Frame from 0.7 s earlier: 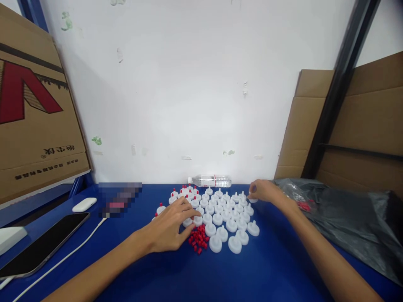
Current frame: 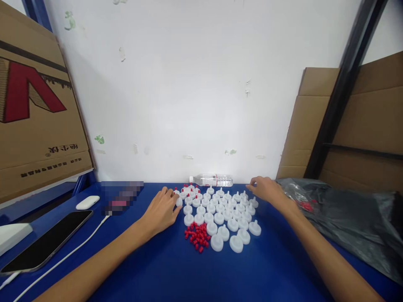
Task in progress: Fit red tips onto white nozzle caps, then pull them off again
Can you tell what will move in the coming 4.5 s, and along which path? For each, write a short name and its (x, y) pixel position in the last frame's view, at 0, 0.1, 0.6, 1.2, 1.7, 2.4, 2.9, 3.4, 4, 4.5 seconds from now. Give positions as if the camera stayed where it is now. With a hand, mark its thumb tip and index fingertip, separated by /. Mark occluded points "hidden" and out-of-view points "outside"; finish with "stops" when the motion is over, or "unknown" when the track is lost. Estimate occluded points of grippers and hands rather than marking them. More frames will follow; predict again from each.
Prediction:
white nozzle cap: (179, 201) (180, 202) (189, 197) (201, 203) (248, 172) (255, 192) hidden hidden hidden hidden
white nozzle cap: hidden hidden hidden hidden hidden hidden (170, 215) (171, 216) (201, 207) (201, 206)
small red tip: hidden hidden hidden (194, 201) (198, 214) hidden hidden hidden hidden hidden
left hand: (180, 205)/(179, 201) (181, 206)/(181, 201) (192, 204)/(193, 193) (195, 206)/(194, 205) (196, 214)/(197, 218) (190, 207)/(196, 206) (175, 192)/(171, 199) (175, 205)/(169, 209) (195, 207)/(193, 206) (194, 204)/(190, 215)
right hand: (249, 186)/(252, 188) (248, 185)/(252, 187) (226, 180)/(224, 177) (199, 212)/(195, 198) (245, 174)/(240, 167) (251, 189)/(255, 189) (249, 192)/(255, 193) (247, 184)/(254, 191) (200, 217)/(197, 201) (198, 215)/(195, 205)

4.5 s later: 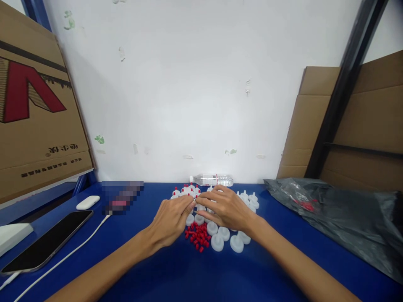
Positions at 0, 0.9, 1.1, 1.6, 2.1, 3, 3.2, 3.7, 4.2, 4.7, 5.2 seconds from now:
white nozzle cap: (201, 206) (249, 189) hidden hidden hidden hidden hidden hidden hidden hidden hidden
white nozzle cap: (158, 219) (158, 219) (166, 217) (184, 212) (201, 208) (250, 185) (256, 195) (261, 212) stops
white nozzle cap: (163, 209) (163, 209) (163, 209) (163, 209) (163, 209) (163, 209) (163, 209) (172, 203) (181, 198) (204, 208) (258, 174)
small red tip: (197, 212) (201, 225) hidden hidden hidden hidden hidden hidden hidden hidden hidden
small red tip: (158, 213) (158, 213) (163, 212) (178, 210) (194, 207) (200, 225) hidden hidden hidden hidden hidden
small red tip: (163, 202) (163, 202) (163, 202) (163, 202) (163, 202) (163, 202) (163, 202) (170, 200) (177, 197) (196, 204) (202, 222)
left hand: (194, 204)/(190, 215) (200, 228)/(205, 225) (184, 202)/(180, 207) (165, 208)/(159, 214) (194, 211)/(195, 211) (197, 228)/(201, 229) (195, 225)/(202, 222) (170, 194)/(167, 196) (176, 199)/(177, 200) (196, 208)/(194, 212) (200, 219)/(203, 226)
right hand: (198, 214)/(195, 205) (248, 183)/(250, 188) (247, 180)/(248, 188) (249, 175)/(250, 181) (201, 216)/(196, 195) (246, 182)/(249, 183) (253, 193)/(256, 193) (262, 212)/(260, 207) (238, 174)/(238, 177) (199, 217)/(197, 206) (252, 176)/(253, 172)

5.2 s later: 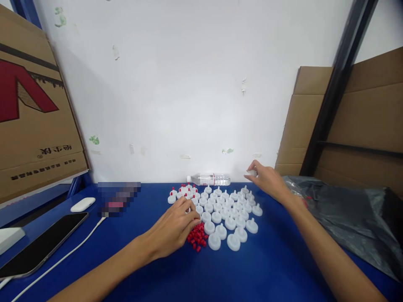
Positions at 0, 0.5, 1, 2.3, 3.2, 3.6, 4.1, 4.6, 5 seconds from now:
white nozzle cap: (254, 173) (263, 201) (258, 205) (258, 205) (258, 205) (258, 205) (258, 205) (258, 205) hidden
white nozzle cap: (171, 199) (171, 199) hidden (185, 194) (198, 204) (197, 206) (199, 205) (200, 218) (224, 180)
small red tip: (171, 193) (171, 193) hidden (179, 195) (192, 200) (192, 201) (193, 199) hidden hidden
left hand: (197, 219)/(200, 226) (199, 231)/(207, 227) (188, 210)/(194, 209) (180, 199)/(179, 199) (192, 202)/(191, 214) (192, 205)/(188, 216) (191, 204)/(187, 217) (191, 215)/(185, 220) (177, 191)/(169, 210)
right hand: (248, 175)/(250, 171) (259, 200)/(265, 199) (252, 190)/(263, 200) (218, 189)/(216, 180) (198, 208)/(194, 201) (196, 211)/(195, 202) (198, 208)/(194, 201) (192, 220)/(194, 211) (224, 183)/(222, 177)

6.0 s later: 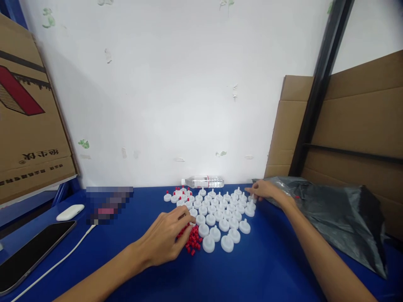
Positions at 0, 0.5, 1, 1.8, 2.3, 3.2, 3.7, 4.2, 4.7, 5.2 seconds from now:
white nozzle cap: hidden hidden (176, 198) (179, 203) (179, 206) (179, 205) (175, 204) (174, 202) (178, 199) (205, 224)
small red tip: hidden hidden hidden hidden hidden (177, 201) (172, 203) (169, 200) (175, 201) (197, 226)
left hand: (189, 227)/(195, 227) (193, 232)/(202, 229) (172, 201)/(180, 196) (176, 206)/(182, 197) (177, 206)/(180, 201) (177, 204)/(179, 205) (173, 203)/(173, 208) (172, 200)/(172, 205) (175, 201)/(175, 202) (198, 228)/(200, 227)
right hand: (247, 190)/(253, 196) (248, 186)/(252, 196) (250, 177)/(252, 183) (245, 174)/(247, 181) (241, 174)/(243, 181) (229, 176)/(231, 184) (225, 185)/(223, 187) (231, 197)/(226, 198) (227, 195)/(222, 195) (204, 246)/(197, 207)

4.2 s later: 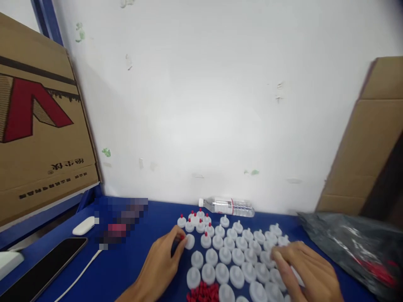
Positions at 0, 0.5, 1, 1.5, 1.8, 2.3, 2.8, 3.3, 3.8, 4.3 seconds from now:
white nozzle cap: (189, 242) (194, 243) outside outside (274, 274) (297, 261) (300, 272) hidden hidden hidden
white nozzle cap: (206, 241) (206, 241) (206, 241) (206, 241) (206, 241) (206, 241) (206, 241) (209, 243) (188, 248) (222, 280)
small red tip: (183, 237) (190, 244) outside hidden hidden hidden hidden hidden hidden hidden
small red tip: (205, 234) (205, 234) (205, 234) (205, 234) (205, 234) (205, 234) (205, 234) (207, 245) (209, 261) (213, 283)
left hand: (187, 239)/(187, 246) (190, 246)/(190, 246) outside outside (189, 274)/outside outside outside (207, 270)/(216, 243) (194, 245)/(197, 237) outside/(219, 301)
right hand: (280, 266)/(269, 265) (274, 267)/(263, 261) outside outside (269, 281)/(255, 268) (293, 264)/(294, 260) (299, 281)/(293, 271) (271, 258)/(284, 271) (271, 262)/(283, 274) outside/(245, 276)

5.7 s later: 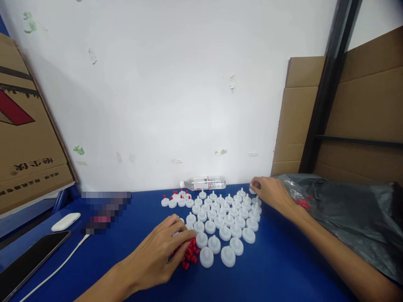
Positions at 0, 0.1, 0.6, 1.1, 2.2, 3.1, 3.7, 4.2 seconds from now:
white nozzle cap: (165, 202) (165, 202) (165, 202) (163, 210) (203, 248) (226, 208) (226, 213) hidden
small red tip: (164, 196) (164, 196) (164, 196) (162, 204) (194, 252) (192, 240) hidden hidden
left hand: (186, 244)/(199, 239) (186, 246)/(199, 241) (167, 206)/(168, 209) (161, 204)/(164, 204) (184, 248)/(192, 247) (187, 243)/(199, 237) (167, 207)/(172, 197) (167, 208)/(170, 200)
right hand: (253, 185)/(254, 188) (253, 187)/(253, 189) (250, 184)/(250, 187) (246, 182)/(246, 186) (193, 259)/(197, 246) (221, 207)/(223, 209) (222, 214)/(227, 218) (221, 207)/(229, 217)

